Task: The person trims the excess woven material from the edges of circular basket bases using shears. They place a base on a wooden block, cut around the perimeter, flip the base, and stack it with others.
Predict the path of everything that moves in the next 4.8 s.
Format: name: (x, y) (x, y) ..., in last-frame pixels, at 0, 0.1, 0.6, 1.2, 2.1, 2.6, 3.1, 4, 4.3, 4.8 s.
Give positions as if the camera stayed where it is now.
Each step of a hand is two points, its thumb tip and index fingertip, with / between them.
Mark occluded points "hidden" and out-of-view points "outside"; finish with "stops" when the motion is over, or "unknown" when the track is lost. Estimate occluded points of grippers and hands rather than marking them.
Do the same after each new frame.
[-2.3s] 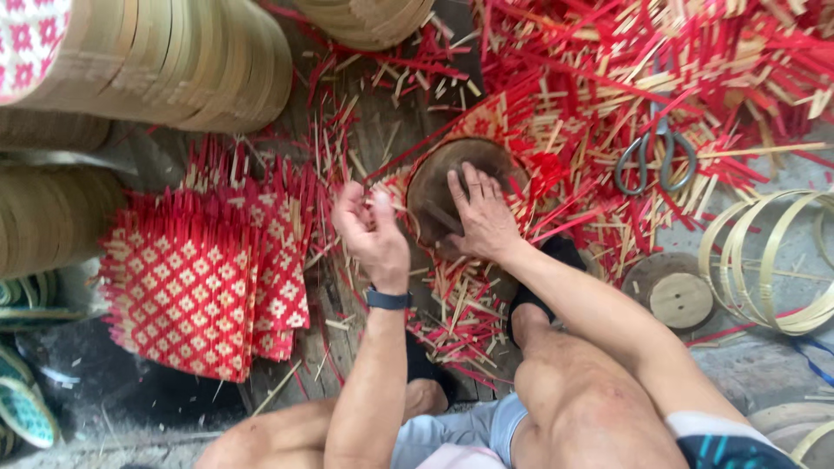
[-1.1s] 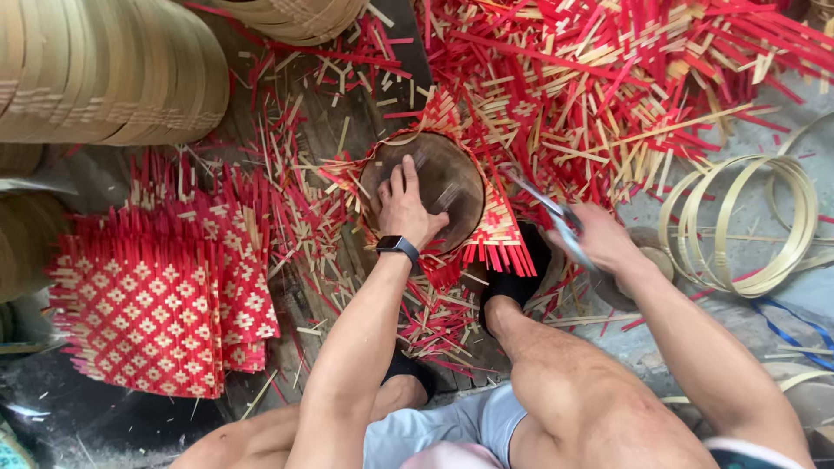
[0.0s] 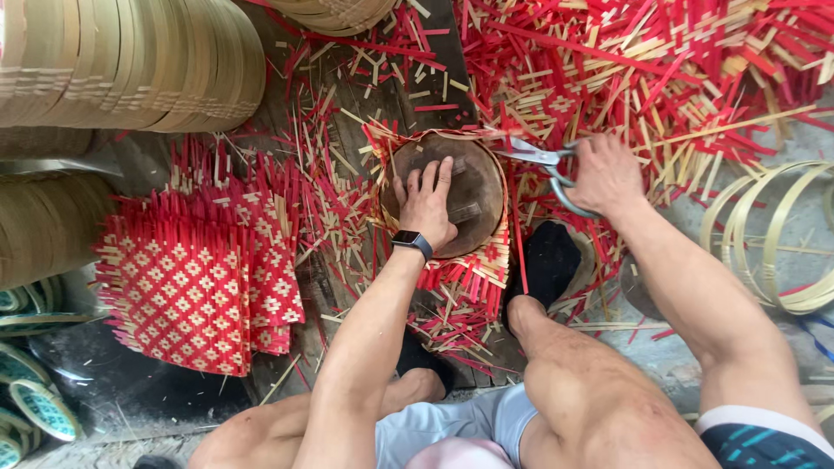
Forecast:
large metal shears: (553, 162) (570, 172) (531, 173) (515, 155) (526, 151) (514, 162) (528, 171) (548, 158) (520, 154) (510, 148)
left hand: (444, 225)/(447, 160) (447, 226)/(447, 160) (452, 233)/(460, 169) (442, 227)/(464, 171) (485, 211)/(434, 176) (484, 228)/(445, 178) (484, 228)/(445, 178) (474, 241)/(453, 183) (463, 254)/(466, 197) (472, 229)/(427, 178)
right hand: (556, 182)/(586, 150) (567, 192)/(595, 160) (547, 189)/(565, 166) (533, 169)/(564, 162) (541, 162)/(565, 134) (532, 178)/(555, 149) (538, 183)/(569, 170) (551, 178)/(590, 147) (539, 158)/(557, 150) (538, 155)/(553, 137)

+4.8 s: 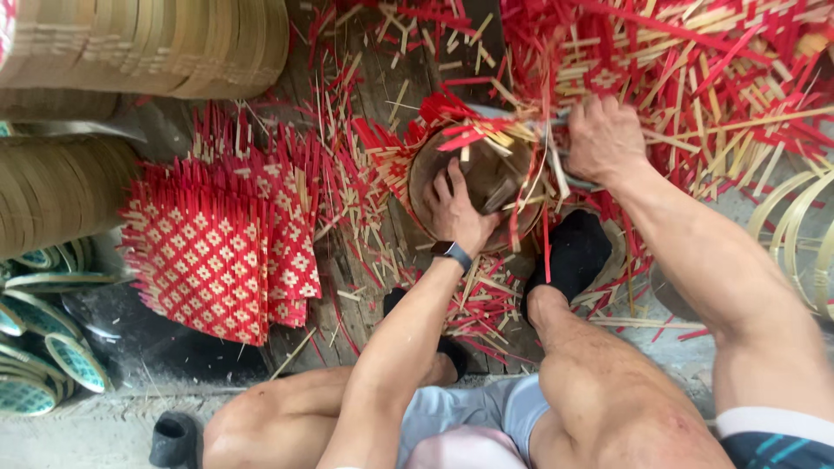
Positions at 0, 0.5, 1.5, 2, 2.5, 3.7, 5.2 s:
large metal shears: (545, 129) (544, 134) (543, 144) (540, 145) (547, 147) (650, 195) (605, 117)
left hand: (496, 214)/(453, 156) (467, 227)/(461, 154) (472, 234)/(495, 177) (478, 232)/(491, 178) (497, 217)/(477, 160) (502, 203)/(436, 174) (431, 159)/(424, 147)
right hand: (573, 139)/(592, 120) (596, 138)/(605, 134) (565, 91)/(546, 103) (587, 130)/(588, 141) (572, 144)/(586, 142) (648, 224)/(677, 232) (530, 204)/(538, 196)

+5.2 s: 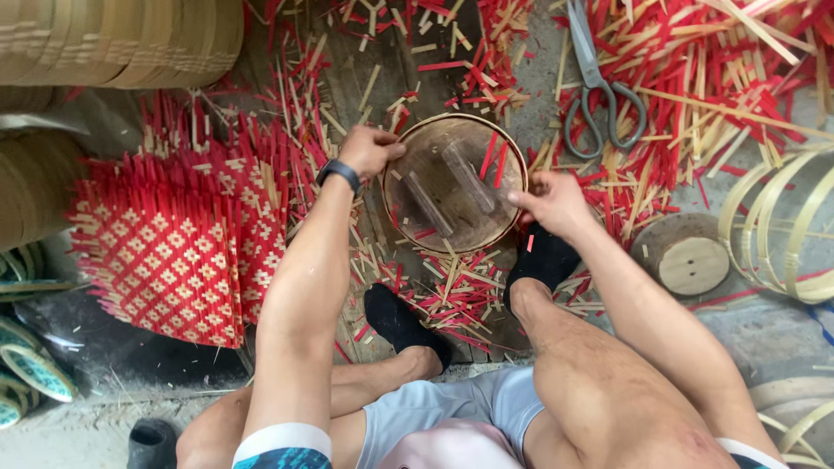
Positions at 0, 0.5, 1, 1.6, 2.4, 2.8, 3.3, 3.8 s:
round wooden mold block: (455, 184) (449, 187) (448, 169) (443, 172) (420, 266) (457, 172) (379, 174) (379, 174)
round red woven basket: (455, 184) (456, 182) (456, 159) (450, 155) (413, 127) (363, 128) (414, 156) (490, 89)
left hand: (407, 146)/(399, 134) (393, 180)/(387, 185) (408, 204)/(402, 208) (435, 219)/(424, 219) (389, 177)/(385, 158) (263, 129)/(287, 129) (422, 136)/(403, 130) (427, 184)/(446, 163)
right hand: (511, 194)/(519, 184) (513, 196)/(516, 191) (521, 175)/(525, 168) (504, 179)/(539, 138) (561, 184)/(509, 144) (540, 167)/(501, 171) (530, 213)/(533, 209) (526, 210)/(530, 207)

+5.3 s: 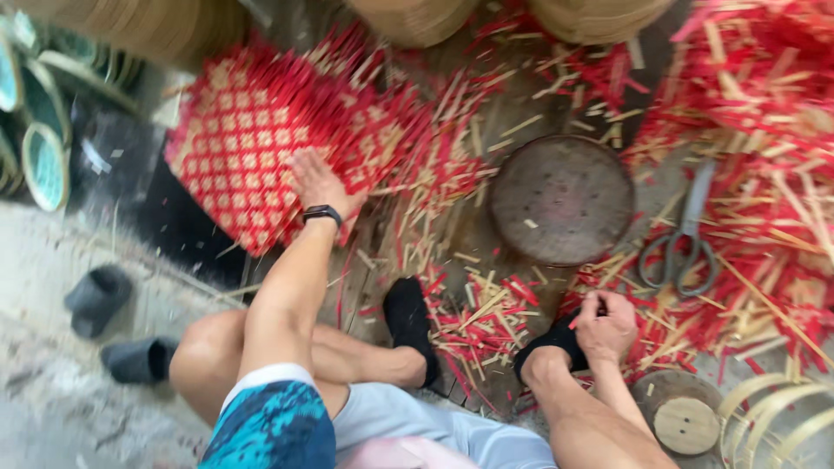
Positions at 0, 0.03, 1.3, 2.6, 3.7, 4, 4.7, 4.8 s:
square red woven mat: (248, 150) (246, 152) (324, 170) (583, 225) (597, 207) stops
left hand: (370, 193)/(310, 148) (360, 200)/(296, 160) (392, 219)/(343, 174) (495, 306)/(526, 280) (488, 190)/(473, 169) (481, 182)/(448, 144) (786, 362)/outside (772, 348)/(808, 335)
right hand: (591, 294)/(595, 295) (592, 294)/(596, 295) (595, 301)/(600, 303) (663, 269)/(640, 257) (813, 404)/outside outside outside outside

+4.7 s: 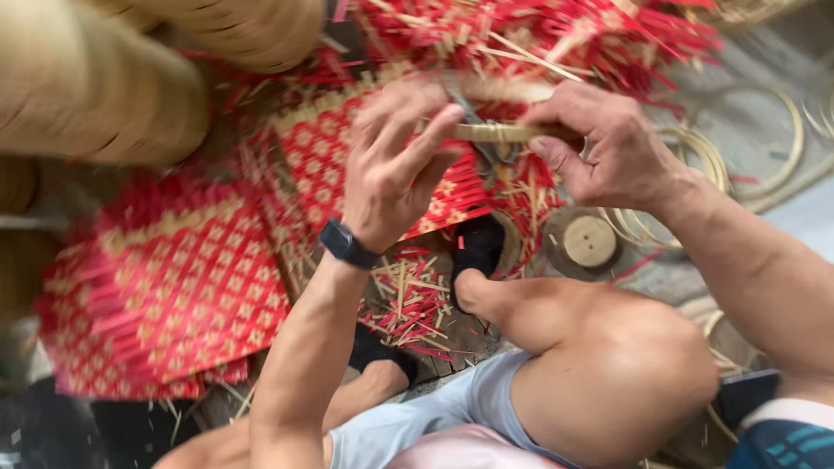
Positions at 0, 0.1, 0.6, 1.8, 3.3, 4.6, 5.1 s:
thin bamboo hoop: (489, 115) (461, 165) (396, 295) (332, 187) (357, 173) (344, 175) (345, 157)
left hand: (450, 150)/(449, 116) (423, 148)/(424, 125) (276, 155)/(338, 215) (252, 182)/(265, 201) (315, 196)/(312, 200) (338, 136)/(335, 128) (343, 125)/(343, 124)
right hand: (543, 139)/(536, 116) (490, 146)/(482, 113) (338, 205)/(336, 203) (423, 109)/(416, 132) (430, 150)/(424, 144) (363, 257)/(347, 212) (361, 235)/(350, 209)

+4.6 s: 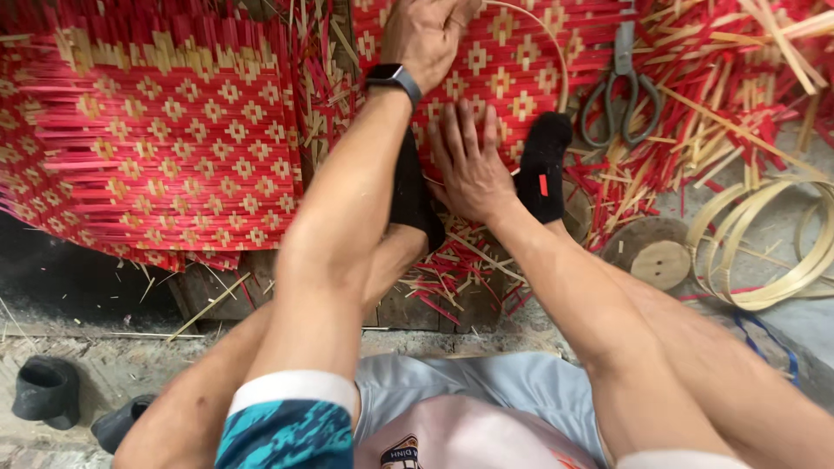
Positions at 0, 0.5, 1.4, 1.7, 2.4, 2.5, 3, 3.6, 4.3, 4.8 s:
round wooden mold block: hidden hidden hidden hidden hidden hidden hidden hidden (489, 84) (487, 103)
square red woven mat: (489, 72) (499, 49) (499, 56) (500, 57) (477, 66) (477, 69) (487, 97) (487, 97) (512, 82) (500, 101)
thin bamboo hoop: (482, 91) (491, 51) (506, 52) (506, 54) (488, 59) (488, 63) (487, 104) (487, 104) hidden hidden
left hand: (471, 5)/outside outside outside outside (395, 48)/(392, 78) (397, 48)/(391, 93) (397, 55)/(390, 70) (387, 66)/(374, 61) (359, 57)/(373, 68) (379, 73)/(374, 71)
right hand: (428, 184)/(435, 122) (434, 154)/(438, 117) outside/(556, 13) outside/(554, 7) (403, 16)/(458, 1) (404, 14)/(465, 10) outside (603, 140)/(615, 123) (642, 67)/(601, 73) (447, 146)/(520, 69)

